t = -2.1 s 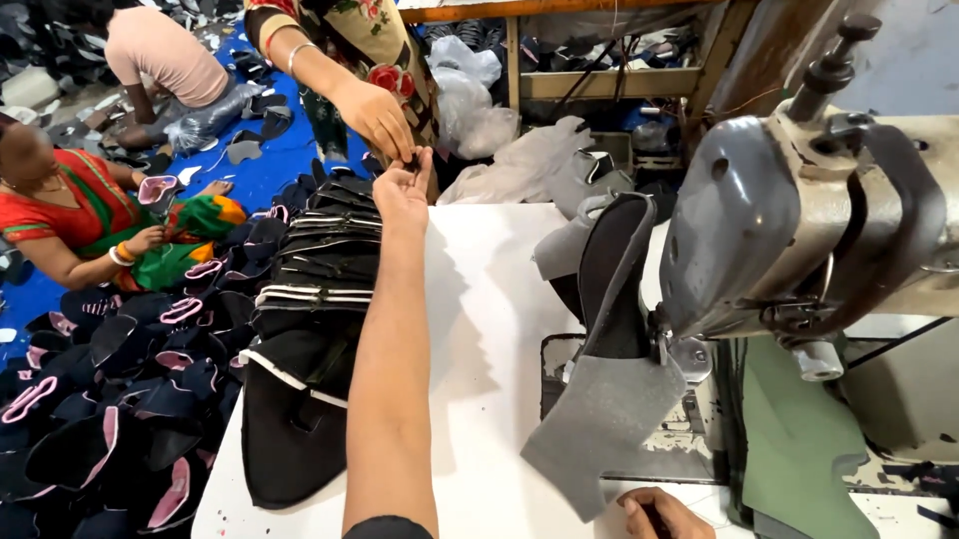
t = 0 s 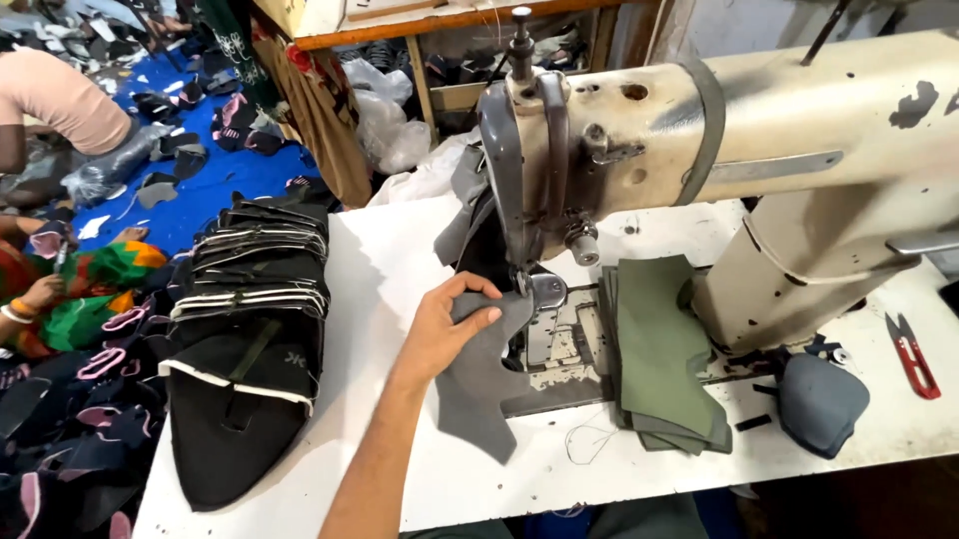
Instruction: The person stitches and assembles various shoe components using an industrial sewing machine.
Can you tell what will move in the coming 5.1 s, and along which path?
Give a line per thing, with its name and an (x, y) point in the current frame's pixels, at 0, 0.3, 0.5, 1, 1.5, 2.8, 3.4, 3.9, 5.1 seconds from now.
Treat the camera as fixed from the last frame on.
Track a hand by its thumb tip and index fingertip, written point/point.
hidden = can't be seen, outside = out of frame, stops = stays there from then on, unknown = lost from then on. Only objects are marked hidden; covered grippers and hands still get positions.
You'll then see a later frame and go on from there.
grey and green lining piece: (477, 367) (483, 366) (483, 366) (482, 364) (519, 387) (504, 342) (501, 336) (496, 333) (486, 302)
black shoe upper: (482, 247) (484, 249) (480, 248) (480, 255) (451, 305) (562, 411) (550, 417) (493, 402) (510, 389)
metal sewing machine lever: (922, 243) (908, 259) (894, 285) (906, 255) (906, 255) hidden hidden hidden hidden
left hand: (501, 314)/(495, 299) (500, 309)/(492, 292) (500, 309)/(493, 294) (499, 308)/(492, 294) (508, 328)/(489, 315) (555, 410)/(538, 363) (542, 372)/(540, 352) (510, 320)/(521, 308) (513, 324)/(516, 309)

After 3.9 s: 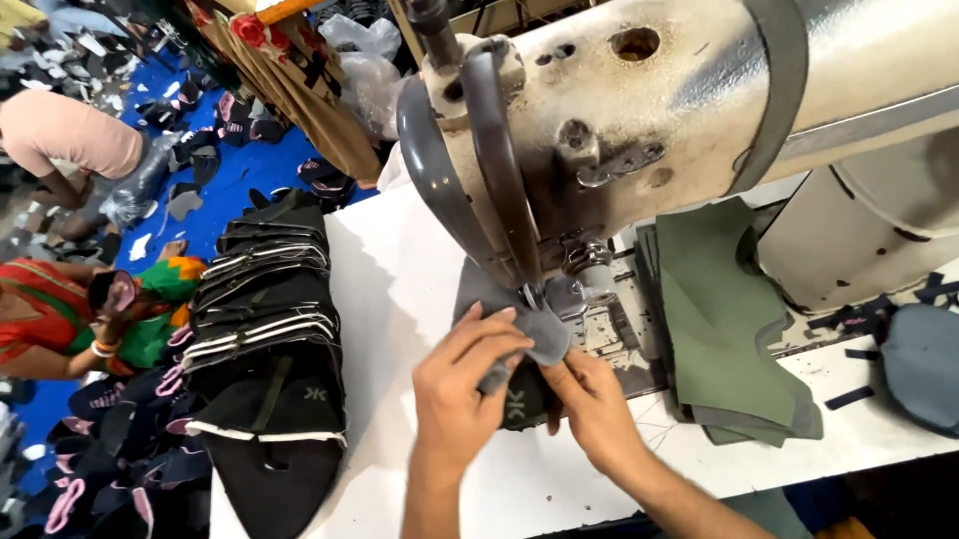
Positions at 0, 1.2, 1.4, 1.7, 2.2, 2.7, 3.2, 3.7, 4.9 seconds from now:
grey and green lining piece: (517, 322) (489, 302) (485, 292) (475, 275) (479, 297) (473, 305) (487, 342) (496, 354) (528, 316)
black shoe upper: (527, 392) (533, 393) (524, 388) (520, 349) (496, 366) (507, 381) (515, 427) (559, 407) (488, 385)
left hand: (509, 350)/(519, 336) (513, 356)/(512, 341) (510, 344)/(509, 329) (507, 323)/(504, 313) (517, 388)/(446, 321) (462, 365)/(437, 337) (439, 390)/(449, 373) (502, 406)/(495, 387) (571, 392)/(556, 346)
right hand: (546, 358)/(530, 377) (551, 328)/(541, 367) (533, 350)/(532, 366) (513, 377)/(529, 352) (517, 378)/(526, 365) (515, 383)/(521, 373) (532, 401)/(537, 376) (577, 396)/(582, 359) (569, 361)/(567, 327)

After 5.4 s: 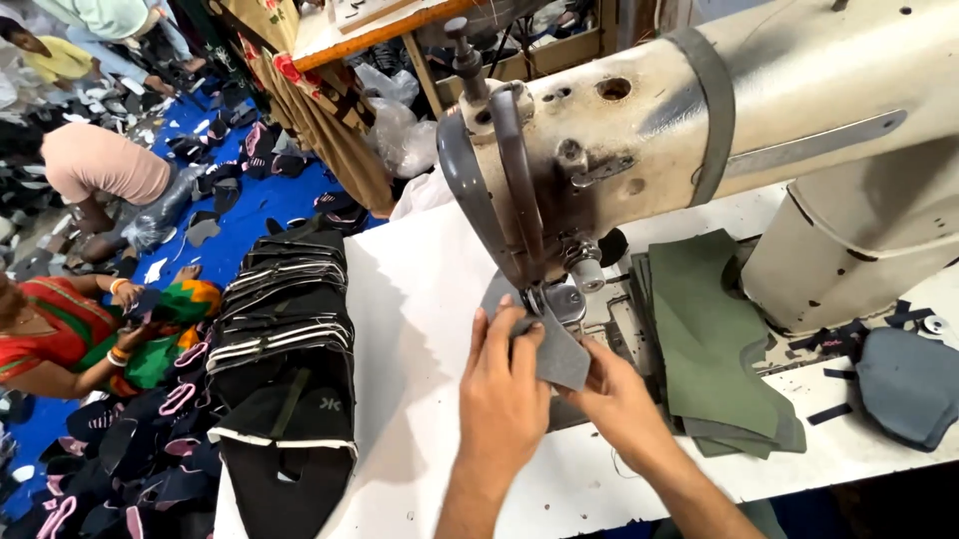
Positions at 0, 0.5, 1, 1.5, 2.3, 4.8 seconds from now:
grey and green lining piece: (542, 337) (515, 313) (505, 296) (489, 304) (478, 315) hidden
black shoe upper: (562, 404) (555, 407) (494, 401) (539, 424) (578, 401) (504, 271)
black shoe upper: (288, 452) (288, 452) (288, 452) (288, 452) (288, 452) (473, 440)
metal sewing machine lever: hidden hidden hidden hidden (911, 263) outside
left hand: (540, 358)/(534, 325) (542, 370)/(536, 340) (522, 330)/(512, 319) (530, 334)/(519, 325) (522, 331)/(515, 322) (564, 492)/(551, 460)
right hand: (561, 383)/(554, 343) (551, 378)/(543, 375) (522, 346)/(523, 362) (541, 353)/(527, 347) (886, 255)/(917, 229) outside

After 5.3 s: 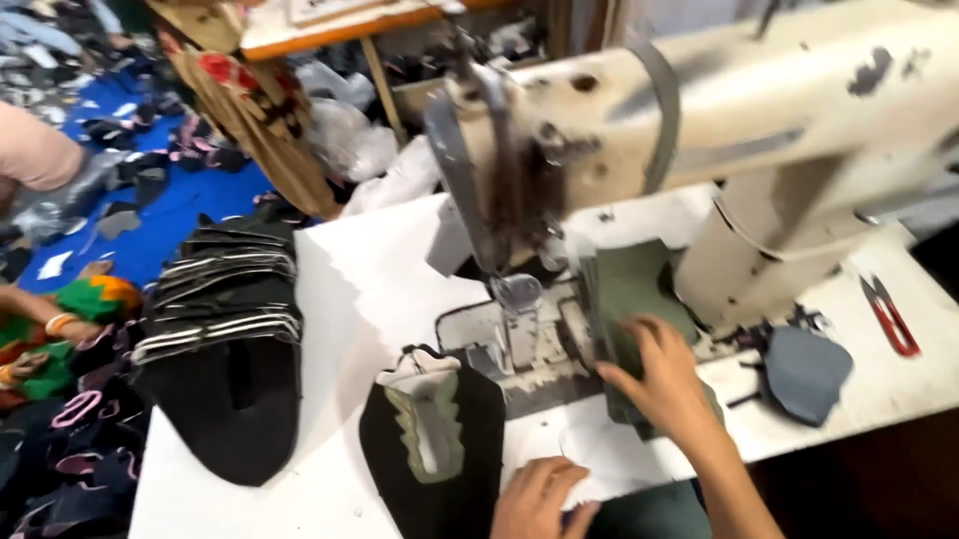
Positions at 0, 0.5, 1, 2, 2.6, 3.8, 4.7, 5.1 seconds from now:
black shoe upper: (432, 442) (432, 442) (432, 442) (430, 415) (434, 413) (457, 265) (445, 263) (447, 263)
grey and green lining piece: (644, 307) (616, 327) (607, 328) outside outside (457, 392) (436, 397) (430, 394)
metal sewing machine lever: (896, 213) (896, 213) (896, 213) (896, 213) (896, 213) (896, 213) (867, 229) (851, 226)
left hand: (584, 496)/(576, 468) (625, 404)/(626, 397) (585, 331)/(579, 327) (438, 524)/(431, 521) (457, 518)/(442, 494) (476, 329)/(463, 307) (464, 328)/(455, 309) (462, 330)/(453, 307)
right hand: (606, 368)/(628, 322) (685, 412)/(670, 399) (635, 361)/(629, 344) (482, 503)/(474, 458) (488, 510)/(469, 468) (518, 329)/(522, 284) (852, 239)/(858, 216) (836, 279)/(829, 262)

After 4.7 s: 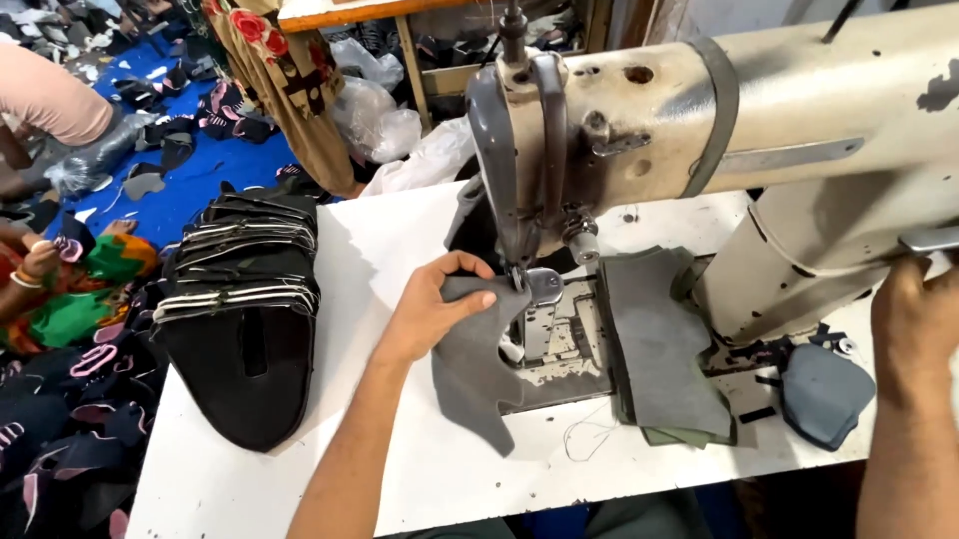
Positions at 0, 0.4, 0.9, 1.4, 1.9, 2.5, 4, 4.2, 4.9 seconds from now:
black shoe upper: (477, 237) (479, 237) (442, 294) (605, 332) (562, 388) (556, 391) (513, 342) (502, 364) (500, 377)
grey and green lining piece: (477, 356) (470, 350) (503, 369) (547, 363) (505, 328) (508, 320) (488, 291) (486, 284) (478, 290)
left hand: (493, 301)/(486, 281) (491, 302)/(484, 279) (502, 322)/(474, 309) (497, 308)/(486, 293) (549, 399)/(529, 347) (532, 383)/(533, 352) (494, 335)/(501, 308) (487, 330)/(499, 302) (473, 349)/(492, 314)
right hand: (905, 252)/(916, 228) (884, 291)/(879, 273) (561, 353)/(544, 340) (577, 334)/(587, 310) (573, 365)/(562, 346) (549, 361)/(550, 368) (526, 317)/(516, 348) (524, 318)/(517, 353) (505, 330)/(521, 350)

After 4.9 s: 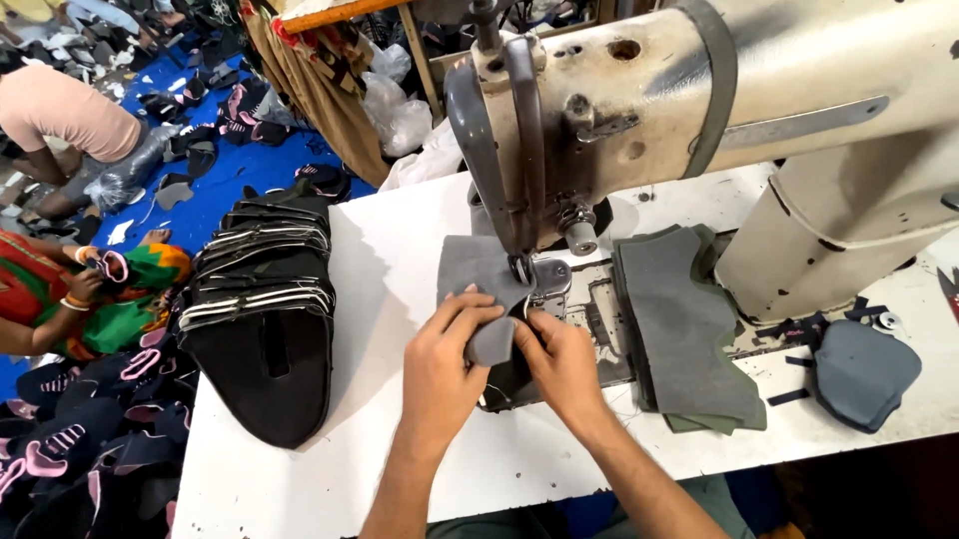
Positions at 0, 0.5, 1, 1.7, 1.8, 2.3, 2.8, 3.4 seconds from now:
black shoe upper: (509, 371) (515, 357) (561, 336) (572, 362) (565, 365) (535, 363) (458, 331) (506, 400)
grey and green lining piece: (482, 284) (473, 293) (497, 326) (520, 294) (519, 293) (509, 291) (485, 274) (473, 273)
left hand: (479, 345)/(495, 310) (482, 355)/(471, 312) (491, 387)/(510, 349) (541, 339)/(542, 307) (540, 337)/(540, 305) (512, 320)/(518, 288) (516, 317)/(517, 303) (520, 302)/(510, 293)
right hand: (514, 323)/(531, 342) (515, 352)/(522, 348) (556, 368)/(570, 330) (564, 335)/(567, 309) (556, 335)/(564, 308) (537, 347)/(526, 334) (522, 330)/(513, 330) (518, 318)/(504, 327)

